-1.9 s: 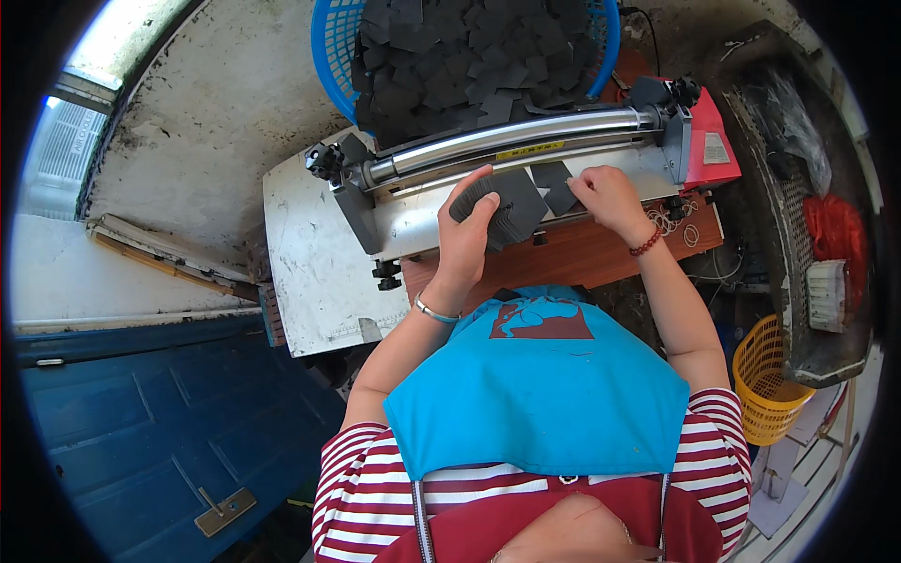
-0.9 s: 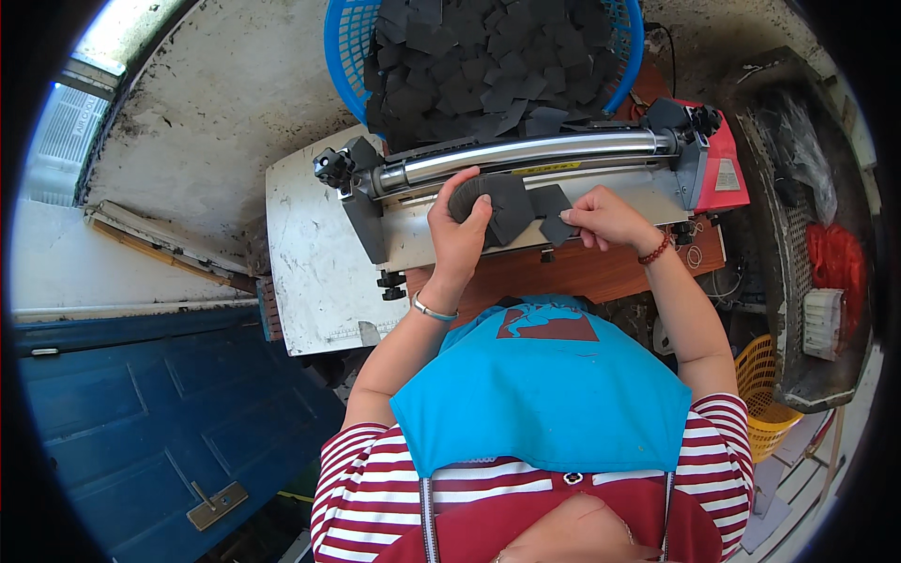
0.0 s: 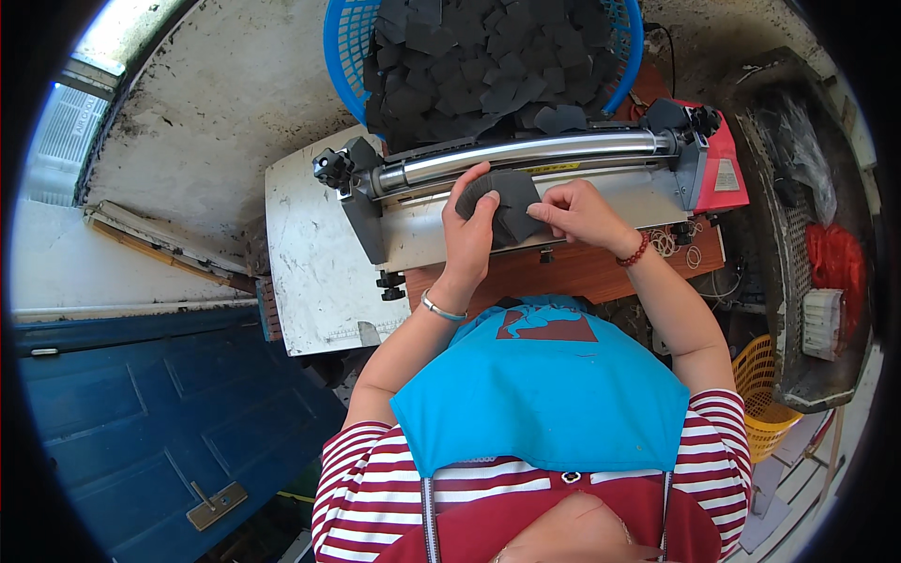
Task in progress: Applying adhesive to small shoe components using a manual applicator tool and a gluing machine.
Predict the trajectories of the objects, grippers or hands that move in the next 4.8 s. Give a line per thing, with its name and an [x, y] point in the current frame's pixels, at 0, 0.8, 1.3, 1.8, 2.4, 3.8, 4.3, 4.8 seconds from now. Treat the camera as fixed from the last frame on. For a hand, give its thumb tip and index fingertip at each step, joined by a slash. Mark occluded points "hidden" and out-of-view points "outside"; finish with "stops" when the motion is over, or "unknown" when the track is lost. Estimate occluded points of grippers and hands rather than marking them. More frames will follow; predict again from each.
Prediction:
right hand: [534, 204]/[552, 226] [539, 210]/[548, 229] [536, 215]/[547, 232] [551, 198]/[565, 217] [560, 189]/[574, 207] [544, 213]/[556, 230] [546, 193]/[560, 213] [547, 190]/[565, 211]

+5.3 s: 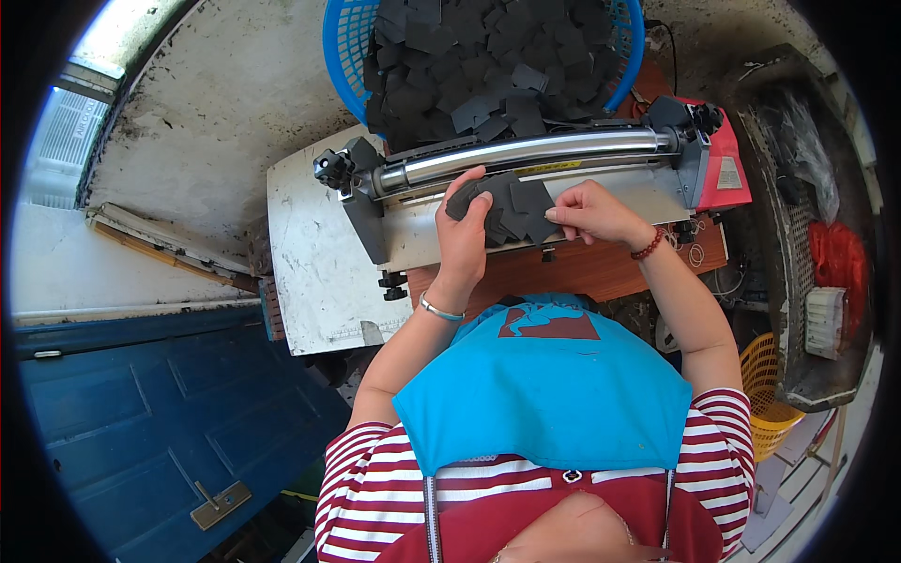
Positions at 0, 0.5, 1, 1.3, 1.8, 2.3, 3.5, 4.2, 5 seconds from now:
stack of dark gray shoe pieces: [498, 210] [504, 207] [494, 208] [510, 207] [506, 210] [535, 231] [505, 210] [508, 211] [497, 209]
left hand: [487, 197]/[483, 171] [489, 195]/[488, 170] [481, 197]/[477, 174] [496, 194]/[490, 172] [510, 201]/[502, 175] [537, 229]/[547, 203] [508, 193]/[514, 174] [500, 195]/[507, 176] [504, 192]/[516, 182]
right hand: [549, 211]/[562, 227] [535, 211]/[551, 227] [558, 201]/[570, 224] [543, 194]/[558, 218] [562, 196]/[573, 215] [583, 192]/[581, 213] [562, 205]/[576, 224] [541, 213]/[548, 228] [561, 206]/[576, 223]

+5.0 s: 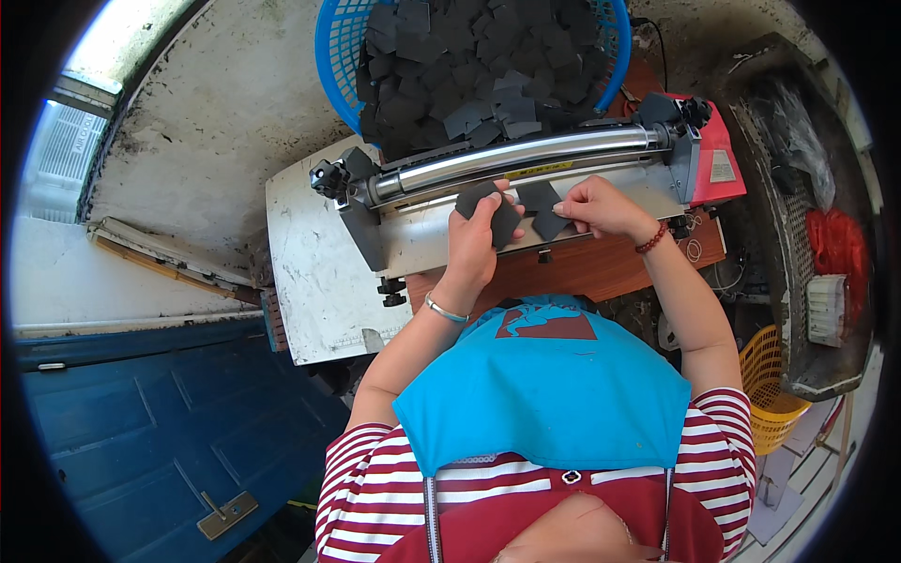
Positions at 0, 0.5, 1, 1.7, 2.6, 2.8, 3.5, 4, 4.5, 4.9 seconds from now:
stack of dark gray shoe pieces: [490, 213] [508, 208] [505, 209] [512, 210] [508, 212] [510, 211] [512, 215] [553, 194] hidden hidden
left hand: [496, 196]/[507, 186] [514, 195]/[526, 190] [492, 199]/[506, 201] [493, 198]/[510, 204] [492, 204]/[509, 205] [491, 202]/[507, 206] [499, 202]/[518, 211] [509, 220]/[520, 204] [483, 117]/[482, 111] [488, 126]/[464, 133]
right hand: [553, 207]/[569, 224] [525, 217]/[534, 226] [551, 212]/[565, 230] [538, 217]/[549, 236] [548, 207]/[564, 228] [554, 194]/[573, 216] [540, 193]/[556, 216] [556, 186]/[572, 208] [564, 82]/[572, 105] [533, 102]/[560, 104]

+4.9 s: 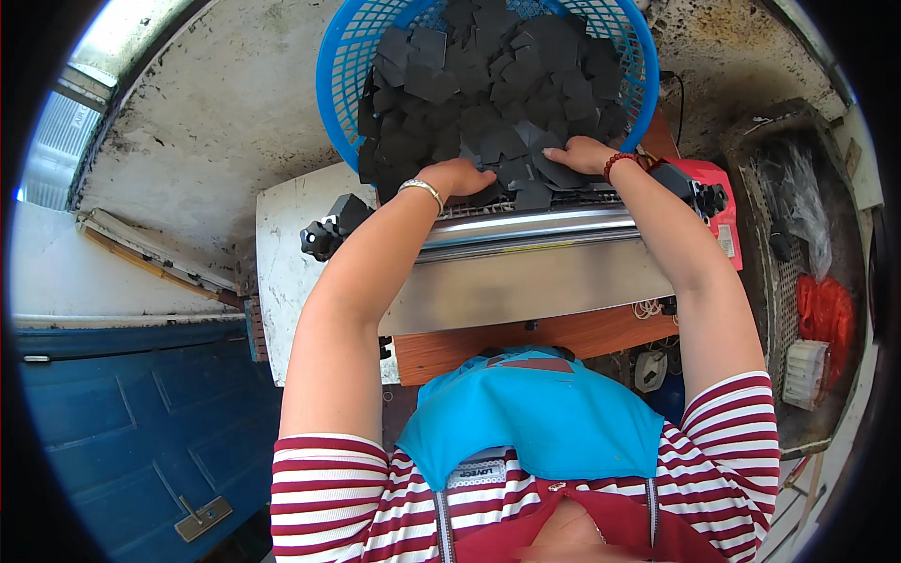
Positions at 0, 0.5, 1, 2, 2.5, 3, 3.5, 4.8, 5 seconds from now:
clump of loose dark gray shoe pieces: [515, 149] [504, 139] [509, 116] [496, 23] [523, 14] [547, 40] [547, 40] hidden hidden
left hand: [493, 177]/[467, 177] [505, 174]/[475, 168] [512, 156]/[494, 143] [487, 41]/[472, 50] [502, 48]/[519, 27] [506, 58]/[527, 37] [509, 59]/[524, 43] [599, 260]/[610, 235] [668, 289]/[683, 269]
right hand: [543, 153]/[570, 156] [518, 158]/[547, 150] [517, 149]/[522, 136] [512, 20]/[521, 10] [542, 29]/[558, 37] [582, 50]/[597, 50] [688, 124]/[686, 125] [768, 235]/[785, 241] [772, 248]/[787, 254]

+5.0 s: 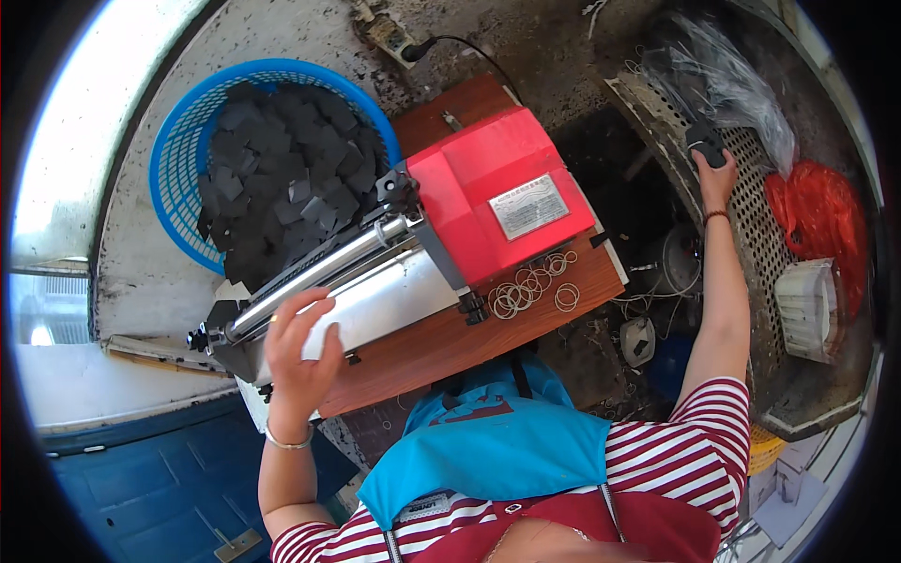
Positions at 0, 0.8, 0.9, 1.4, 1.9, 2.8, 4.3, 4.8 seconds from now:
thick bundle of dark gray shoe pieces: [705, 144] [411, 375] [386, 378] [368, 374] [365, 382] [395, 431] [419, 349] [423, 349]
white rubber band: hidden [396, 405] [378, 395] [362, 397] [366, 394] [404, 407] hidden hidden
left hand: [333, 331]/[332, 308] [394, 426]/[417, 338] [374, 412]/[402, 350] [342, 396]/[378, 371] [347, 402]/[379, 375] [369, 454]/[419, 422] [417, 349]/[436, 350] [407, 354]/[421, 345]
right hand: [692, 155]/[722, 151] [414, 412]/[422, 375] [393, 404]/[390, 381] [389, 421]/[392, 414] [386, 402]/[387, 400] [415, 393]/[423, 393] [425, 365]/[435, 348] [425, 359]/[434, 353]

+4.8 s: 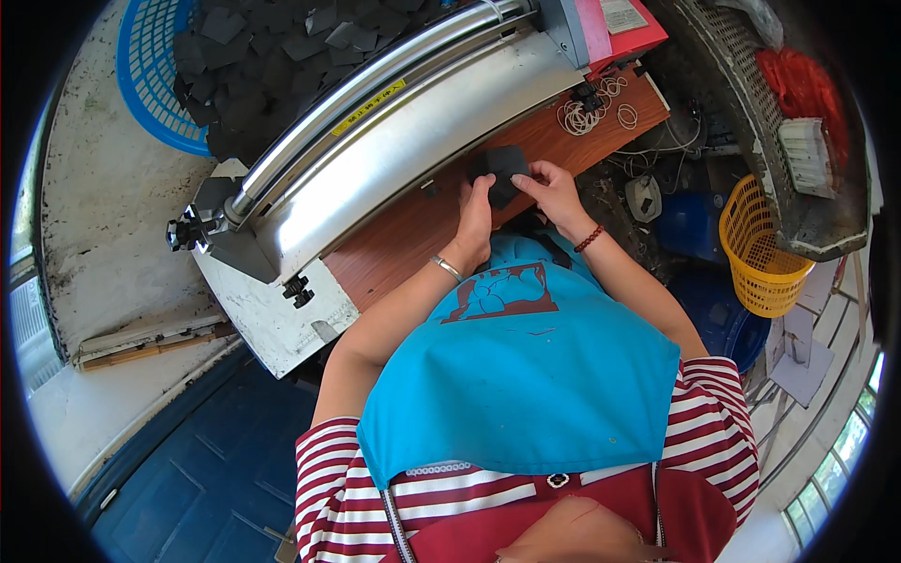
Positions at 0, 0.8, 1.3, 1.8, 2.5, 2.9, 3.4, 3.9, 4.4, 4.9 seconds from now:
thick bundle of dark gray shoe pieces: [500, 175] [502, 178] [423, 149] [402, 146] [378, 155] [367, 160] [367, 159] [353, 161] stops
left hand: [487, 179]/[489, 177] [487, 170]/[497, 166] [411, 149]/[427, 133] [383, 143]/[408, 143] [359, 153]/[377, 151] [347, 158]/[360, 155] [348, 161]/[365, 154] [333, 162]/[354, 152] stops
right hand: [514, 179]/[517, 174] [529, 179]/[507, 181] [465, 140]/[448, 143] [441, 128]/[439, 116] [421, 131]/[425, 135] [423, 123]/[432, 132] [395, 125]/[425, 140] [391, 119]/[422, 133] [400, 109]/[427, 121] [387, 150]/[411, 160]

